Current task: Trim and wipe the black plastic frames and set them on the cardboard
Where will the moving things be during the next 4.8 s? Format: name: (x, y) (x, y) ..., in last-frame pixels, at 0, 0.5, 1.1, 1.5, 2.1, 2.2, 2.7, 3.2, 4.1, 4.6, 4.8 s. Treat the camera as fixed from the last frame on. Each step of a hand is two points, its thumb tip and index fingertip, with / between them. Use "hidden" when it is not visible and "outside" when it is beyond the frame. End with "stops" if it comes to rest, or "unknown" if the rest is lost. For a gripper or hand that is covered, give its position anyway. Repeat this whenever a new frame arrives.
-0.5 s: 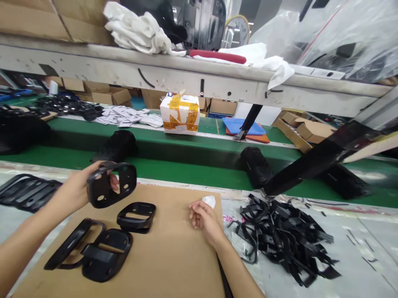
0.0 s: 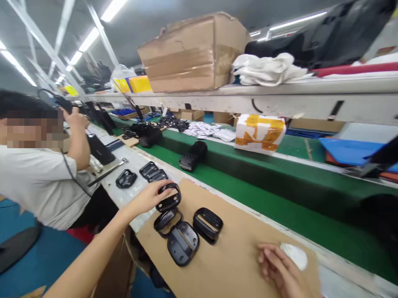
black plastic frame with strap: (168, 197) (134, 188) (147, 189) stops
black plastic frame with strap: (167, 220) (167, 220) (191, 224) (211, 227) (280, 248) (285, 244) (267, 232) (258, 227) (264, 236) (283, 253) (284, 253)
thin black strip: hidden hidden hidden outside (330, 251) (327, 243) (274, 222) (261, 235) hidden hidden hidden
left hand: (172, 189)/(174, 185) (136, 182)/(134, 177) unknown
right hand: (264, 246)/(257, 247) (260, 246)/(254, 247) (260, 244)/(254, 246) (359, 291)/(360, 289) (368, 276)/(360, 282) (338, 257)/(334, 263) (281, 250)/(276, 243) (276, 257)/(267, 249) (282, 254)/(281, 238) (282, 258)/(294, 231) (279, 258)/(292, 231)

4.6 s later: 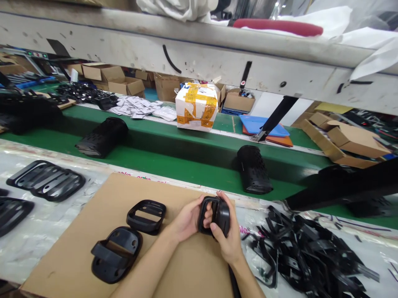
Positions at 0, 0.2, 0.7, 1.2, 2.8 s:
black plastic frame with strap: (215, 216) (215, 216) (215, 215) (216, 216) (230, 212)
left hand: (206, 194)/(208, 208) (208, 199)/(208, 208) (215, 203)/(215, 206) (211, 201)/(209, 209) (215, 208)/(212, 217)

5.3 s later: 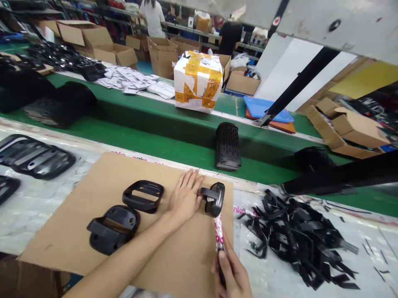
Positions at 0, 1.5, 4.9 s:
mallet with white wrapped head: (220, 245) (234, 215) (231, 237)
left hand: (199, 193)/(205, 176) (209, 199)/(201, 215) (197, 192)/(207, 185)
right hand: (219, 252)/(217, 235) (215, 219)/(217, 211) (226, 244)/(230, 224)

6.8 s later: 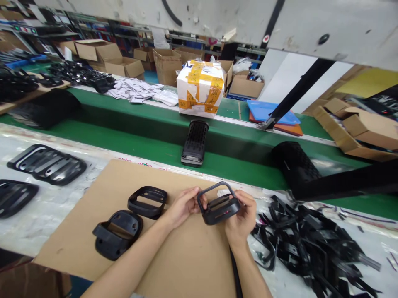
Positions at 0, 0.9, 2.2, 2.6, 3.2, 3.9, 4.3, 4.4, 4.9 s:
black plastic frame with strap: (218, 204) (225, 205) (33, 217) stops
black plastic frame with strap: (148, 202) (148, 202) (148, 202) (150, 203) (168, 210) (193, 221) (196, 212) (197, 203) (210, 200)
thin black strip: hidden hidden hidden hidden (259, 229) (256, 199) (261, 201) (246, 209) (219, 191)
left hand: (201, 187)/(203, 199) (216, 211)/(209, 213) unknown
right hand: (231, 199)/(235, 196) (223, 193)/(226, 187) (220, 193)/(217, 192) (226, 201)/(219, 198) (258, 227)/(254, 223) (268, 198)/(268, 193) (284, 195)/(281, 196) (262, 190)/(255, 192) (230, 189)/(225, 186)

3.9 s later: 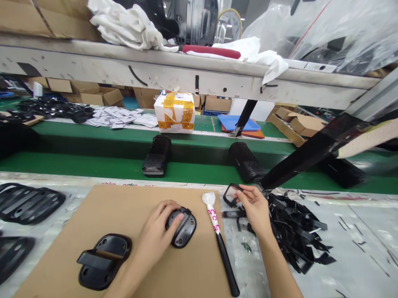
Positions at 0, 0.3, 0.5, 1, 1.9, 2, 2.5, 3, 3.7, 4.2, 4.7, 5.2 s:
black plastic frame with strap: (181, 227) (183, 218) (183, 209) (195, 204) (191, 203) (192, 203) (192, 206) (192, 207) (192, 204) (195, 204) stops
thin black strip: (230, 194) (233, 194) (221, 202) (199, 193) (199, 191) (201, 193) hidden hidden hidden hidden hidden hidden
left hand: (181, 217)/(181, 210) (179, 210)/(180, 205) (179, 192)/(186, 195) (192, 196)/(196, 193) (191, 194)/(190, 189) (189, 194)/(190, 189) (187, 189)/(190, 197) (191, 193)/(192, 199) (191, 199)/(191, 192) (191, 198)/(191, 194) (189, 190)/(191, 197) (190, 190)/(192, 198)
right hand: (236, 190)/(239, 187) (246, 184)/(247, 186) (229, 184)/(227, 187) (208, 189)/(204, 187) (204, 194)/(200, 189) (204, 194)/(202, 190) (202, 194)/(200, 195) (204, 193)/(201, 193) (204, 193)/(202, 192) (194, 207)/(199, 183) (192, 205)/(194, 190) (194, 204)/(195, 189)

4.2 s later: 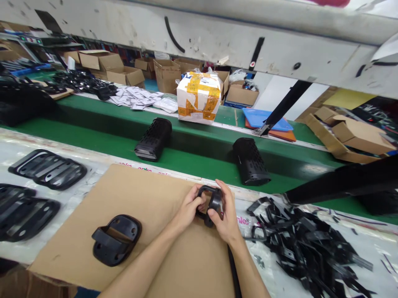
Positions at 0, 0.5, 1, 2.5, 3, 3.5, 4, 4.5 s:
black plastic frame with strap: (210, 204) (210, 206) (211, 206) (225, 198) (222, 196) (222, 197) (206, 198) (207, 202)
mallet with white wrapped head: (231, 254) (231, 254) (231, 254) (231, 254) (231, 254) (231, 254) (231, 254) (228, 234)
left hand: (207, 197)/(207, 192) (206, 188)/(206, 195) (208, 189)/(207, 196) (210, 195)/(213, 204) (208, 193)/(208, 201) (210, 195)/(209, 203) (200, 193)/(201, 182) (197, 193)/(202, 181)
right hand: (210, 208)/(218, 182) (208, 206)/(211, 189) (210, 206)/(213, 189) (239, 200)/(233, 180) (234, 198)/(231, 179) unknown

